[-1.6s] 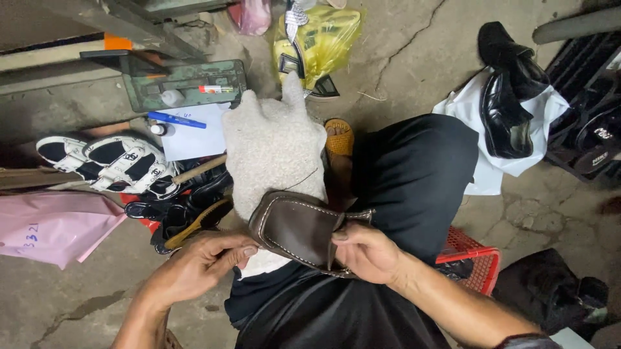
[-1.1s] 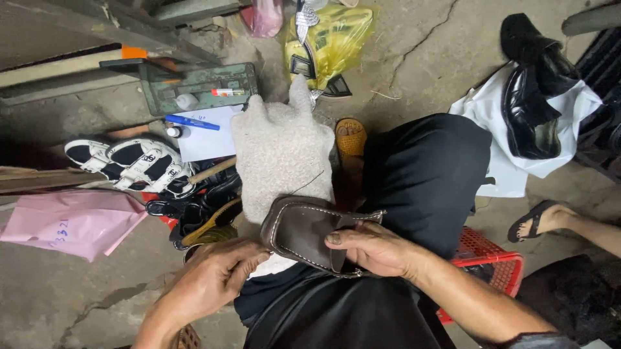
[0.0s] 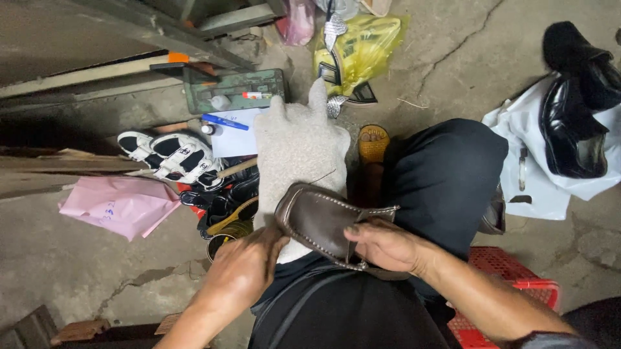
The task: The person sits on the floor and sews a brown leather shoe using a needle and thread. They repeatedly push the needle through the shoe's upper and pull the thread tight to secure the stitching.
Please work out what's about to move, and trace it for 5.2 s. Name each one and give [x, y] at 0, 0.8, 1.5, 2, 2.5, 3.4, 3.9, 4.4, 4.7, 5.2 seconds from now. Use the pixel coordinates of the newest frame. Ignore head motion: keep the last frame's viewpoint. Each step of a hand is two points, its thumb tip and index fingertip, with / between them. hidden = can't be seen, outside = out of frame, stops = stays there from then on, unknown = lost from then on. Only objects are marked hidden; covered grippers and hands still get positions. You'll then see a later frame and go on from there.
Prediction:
brown leather shoe with white stitching: [332, 230] [349, 224] [348, 225] [348, 241] [351, 239] [371, 252] [362, 246] [375, 250] [374, 241] [384, 256]
stitching awl needle: [278, 230] [286, 220] [267, 207] [249, 195] [254, 231] [278, 224] [237, 299] [239, 258] [226, 236] [245, 249]
dark sewing thread: [323, 176] hidden hidden hidden [304, 194] [308, 195] [294, 244] [301, 212] [298, 202] [316, 203]
left hand: [283, 243]/[281, 242] [300, 229]/[276, 227] [309, 217]/[297, 171] [281, 191]/[285, 157] [280, 222]/[283, 207] [309, 218]/[313, 210] [277, 281]/[243, 304] [273, 245]/[258, 257] [258, 216]/[241, 221] [279, 238]/[271, 220]
right hand: [347, 231]/[336, 235] [381, 240]/[370, 236] [374, 244]/[389, 252] [413, 250]/[417, 216] [319, 244]/[312, 165] [337, 249]/[333, 164] [329, 241]/[323, 172] [370, 251]/[386, 188] [398, 284]/[409, 244] [411, 278]/[410, 292]

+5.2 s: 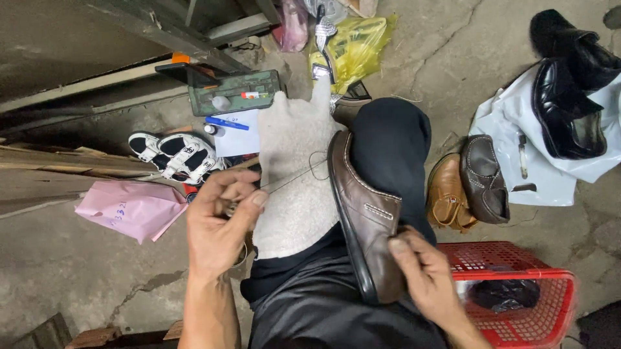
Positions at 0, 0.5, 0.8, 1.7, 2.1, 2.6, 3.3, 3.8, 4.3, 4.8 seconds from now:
brown leather shoe with white stitching: [367, 218] [369, 213] [367, 211] [375, 205] [368, 206] [362, 204] [376, 213] stops
stitching awl needle: [231, 206] [229, 185] [231, 171] [320, 184] [313, 181] [296, 170] hidden hidden [311, 169] [309, 175]
dark sewing thread: [301, 172] [298, 160] [300, 151] [322, 152] [316, 151] [306, 152] [308, 162] [312, 151] [319, 156] hidden
left hand: [262, 196]/[255, 180] [258, 165]/[248, 151] [251, 153]/[243, 135] [319, 184]/[318, 181] [320, 171]/[311, 187] [310, 165]/[296, 181] [275, 191]/[282, 194] [283, 158]/[283, 169] [322, 169]/[317, 158] [314, 172]/[323, 161]
right hand: [397, 243]/[398, 257] [411, 240]/[401, 234] [415, 249]/[407, 242] [473, 247]/[473, 239] [375, 262]/[375, 226] [367, 247]/[369, 211] [409, 234]/[393, 230] [416, 233]/[414, 234] [416, 245]/[430, 257] [414, 242]/[427, 261]

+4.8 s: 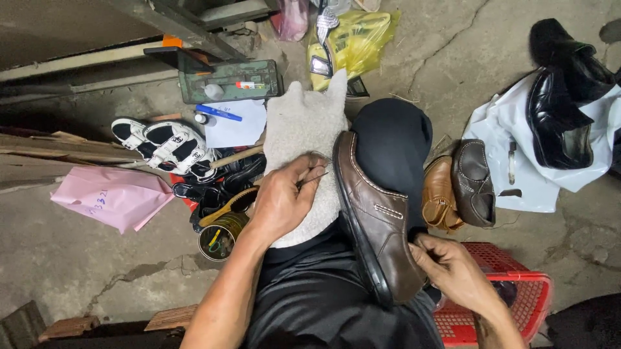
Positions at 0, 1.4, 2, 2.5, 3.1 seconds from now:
brown leather shoe with white stitching: [376, 220] [379, 215] [365, 209] [369, 204] [374, 205]
stitching awl needle: [310, 178] [315, 180] [309, 170] stops
left hand: [316, 176]/[325, 164] [324, 176]/[335, 167] [316, 168]/[327, 155] [321, 162]/[329, 155] [323, 164]/[328, 172]
right hand: [411, 249]/[423, 269] [428, 290]/[418, 243] [420, 254]/[442, 277] [421, 262]/[404, 242] [376, 222]/[372, 202]

